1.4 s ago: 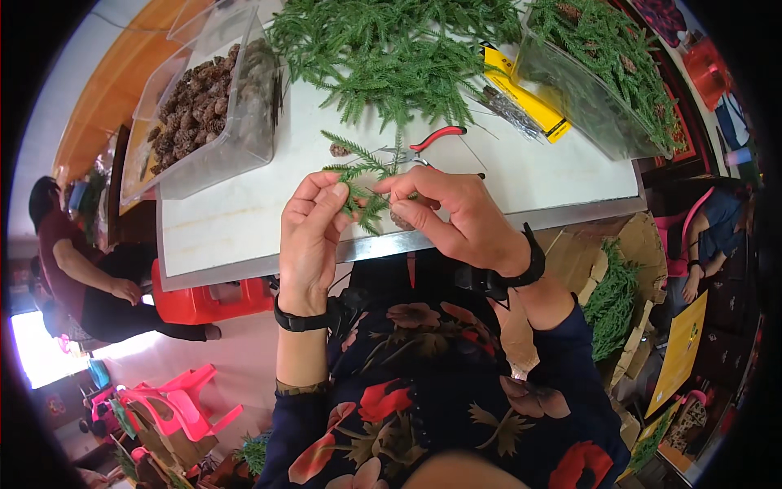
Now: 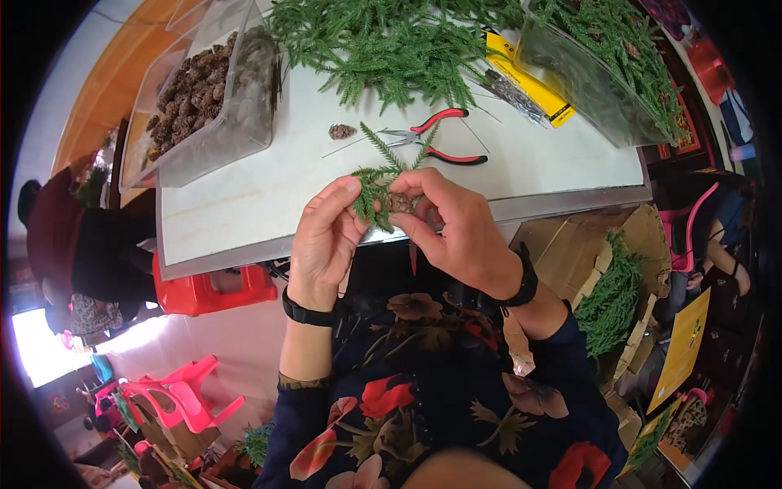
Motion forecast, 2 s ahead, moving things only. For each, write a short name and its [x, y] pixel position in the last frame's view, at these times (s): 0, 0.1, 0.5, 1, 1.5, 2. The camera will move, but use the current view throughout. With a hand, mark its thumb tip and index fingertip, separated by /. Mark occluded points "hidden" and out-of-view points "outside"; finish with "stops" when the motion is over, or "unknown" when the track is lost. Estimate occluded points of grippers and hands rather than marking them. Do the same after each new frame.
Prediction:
green artificial pine sprig with pine cone: [382, 196] [384, 195] [391, 194] [397, 197] [403, 205] [398, 205]
left hand: [349, 185]/[360, 180] [350, 185]/[362, 179] [371, 195]/[378, 181] [393, 205]/[392, 190] [395, 206]/[395, 196] [394, 205]/[396, 198]
right hand: [400, 219]/[400, 189] [400, 217]/[401, 188] [393, 214]/[402, 188] [398, 229]/[416, 211] [416, 179]/[419, 161] [415, 208]/[417, 193]

